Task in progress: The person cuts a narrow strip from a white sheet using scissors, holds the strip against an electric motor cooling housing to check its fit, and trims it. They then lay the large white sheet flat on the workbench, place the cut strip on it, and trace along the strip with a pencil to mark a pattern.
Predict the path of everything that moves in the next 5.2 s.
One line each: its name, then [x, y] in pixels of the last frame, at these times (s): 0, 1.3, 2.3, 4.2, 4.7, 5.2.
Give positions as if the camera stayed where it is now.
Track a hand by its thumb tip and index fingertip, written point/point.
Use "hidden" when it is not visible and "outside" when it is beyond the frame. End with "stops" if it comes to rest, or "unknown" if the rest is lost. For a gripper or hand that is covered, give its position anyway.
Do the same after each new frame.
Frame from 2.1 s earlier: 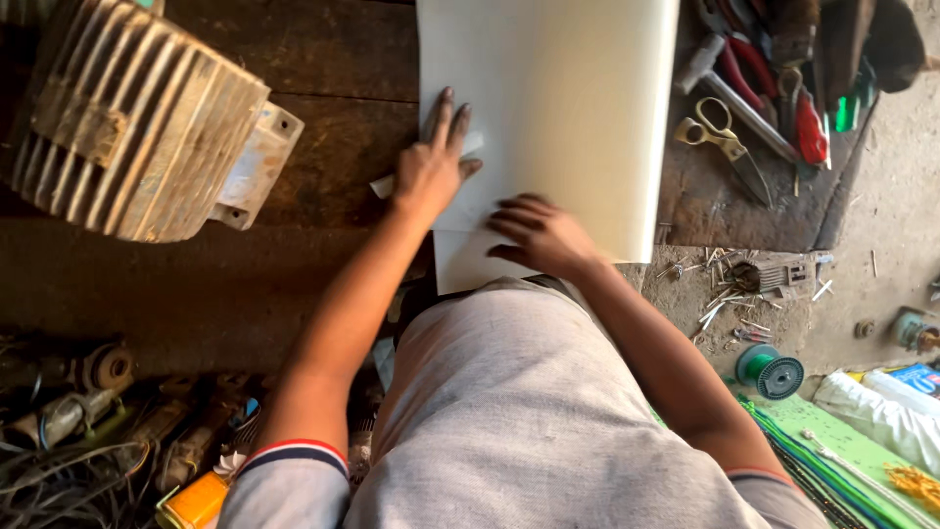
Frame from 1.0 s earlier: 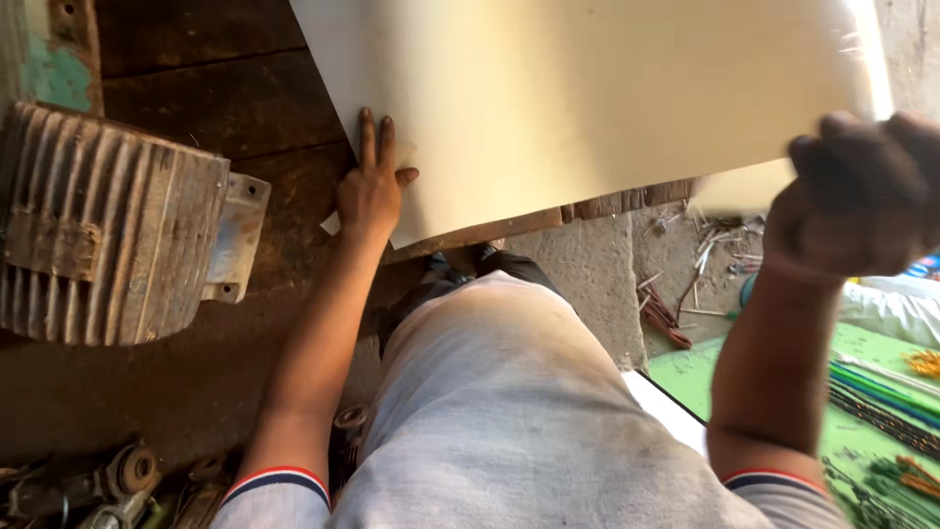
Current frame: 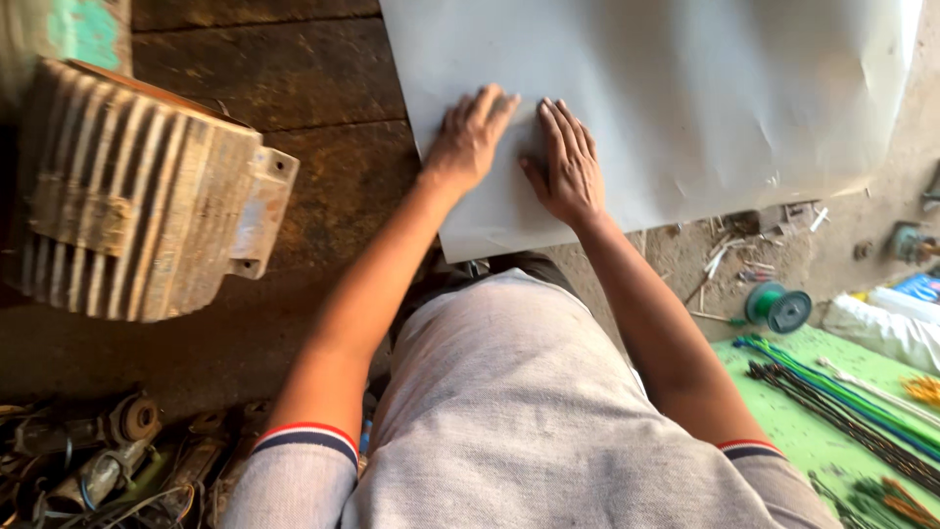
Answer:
large white sheet: [654, 103] [650, 79] [658, 76] stops
narrow white strip: [477, 121] outside outside hidden outside [439, 3]
left hand: [497, 124]/[515, 87] [479, 30]/outside [463, 0]/outside unknown
right hand: [521, 157]/[543, 103] [525, 169]/[527, 125] [531, 174]/[533, 133] unknown

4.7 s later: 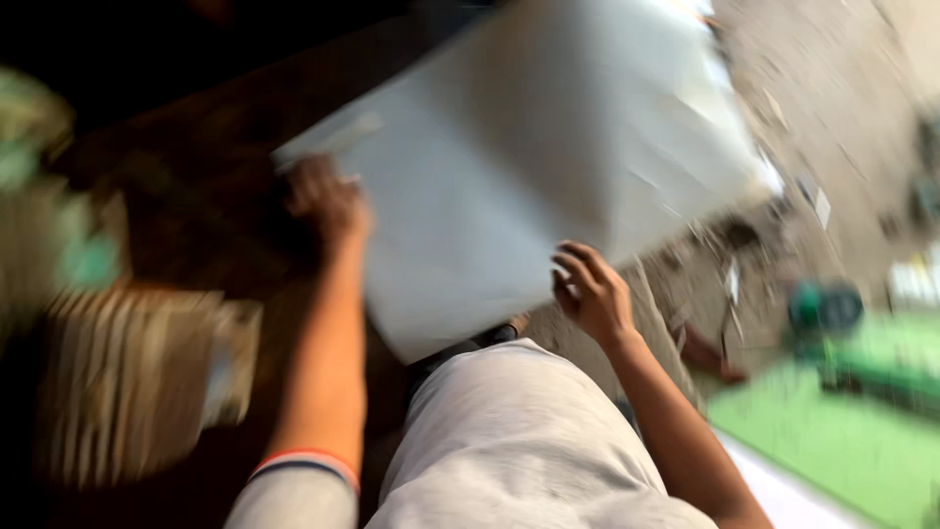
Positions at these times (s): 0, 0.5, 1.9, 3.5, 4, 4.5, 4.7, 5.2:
narrow white strip: [331, 140] [356, 160] [349, 145] [356, 143] [363, 142] [362, 151] [355, 154] [350, 152]
red and black pencil: hidden hidden hidden [232, 178] [329, 145] [422, 114] [458, 102] [404, 113]
left hand: [354, 169]/[318, 139] [377, 179]/[339, 150] [373, 168]/[335, 142] [380, 154]/[339, 126] [389, 167]/[354, 130] [402, 175]/[373, 123] [388, 175]/[381, 115] [386, 178]/[378, 112]
right hand: [561, 273]/[562, 261] [466, 232]/[472, 233] [469, 241]/[477, 243] [296, 179]/[294, 166] unknown

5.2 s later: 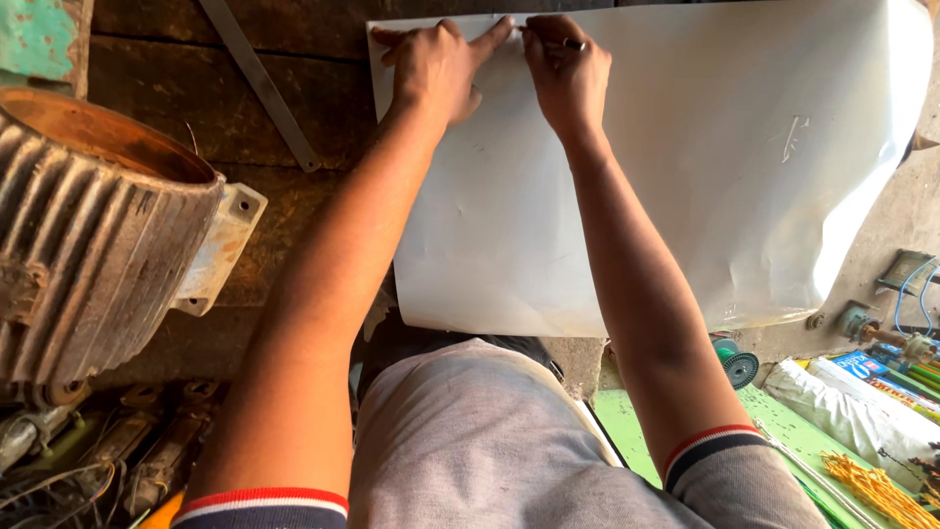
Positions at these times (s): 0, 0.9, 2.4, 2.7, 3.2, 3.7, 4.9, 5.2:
large white sheet: [646, 165] [646, 165] [623, 180] [607, 211] stops
narrow white strip: [446, 32] [447, 30] [457, 108] [456, 108] [455, 109] [455, 105] [458, 228] [466, 240]
red and black pencil: [552, 37] [562, 27] [550, 199] [550, 199] [549, 200] [553, 146] [562, 264] [590, 244]
left hand: [471, 88]/outside [473, 76]/outside [466, 143]/[438, 80] [466, 143]/[438, 80] [464, 143]/[436, 82] [491, 142]/[502, 77] [463, 264]/[471, 219] [461, 293]/[456, 250]
right hand: [523, 7]/outside [521, 2]/[524, 9] [530, 178]/[529, 165] [529, 177]/[528, 166] [528, 178]/[526, 167] [525, 111]/[526, 99] [546, 245]/[542, 233] [579, 233]/[572, 222]

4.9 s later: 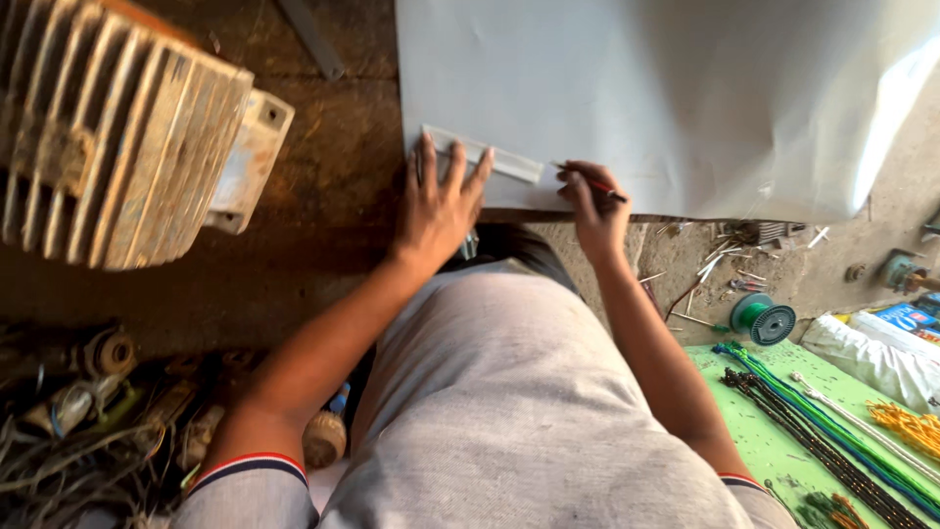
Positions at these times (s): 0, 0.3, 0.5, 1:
narrow white strip: [482, 154] [489, 170] [482, 176] [482, 174]
red and black pencil: [590, 182] [620, 159] stops
left hand: [488, 193]/[494, 142] [487, 226]/[481, 180] [483, 226]/[471, 178] [482, 223]/[466, 175]
right hand: [573, 166]/[568, 154] [606, 152]/[599, 142] stops

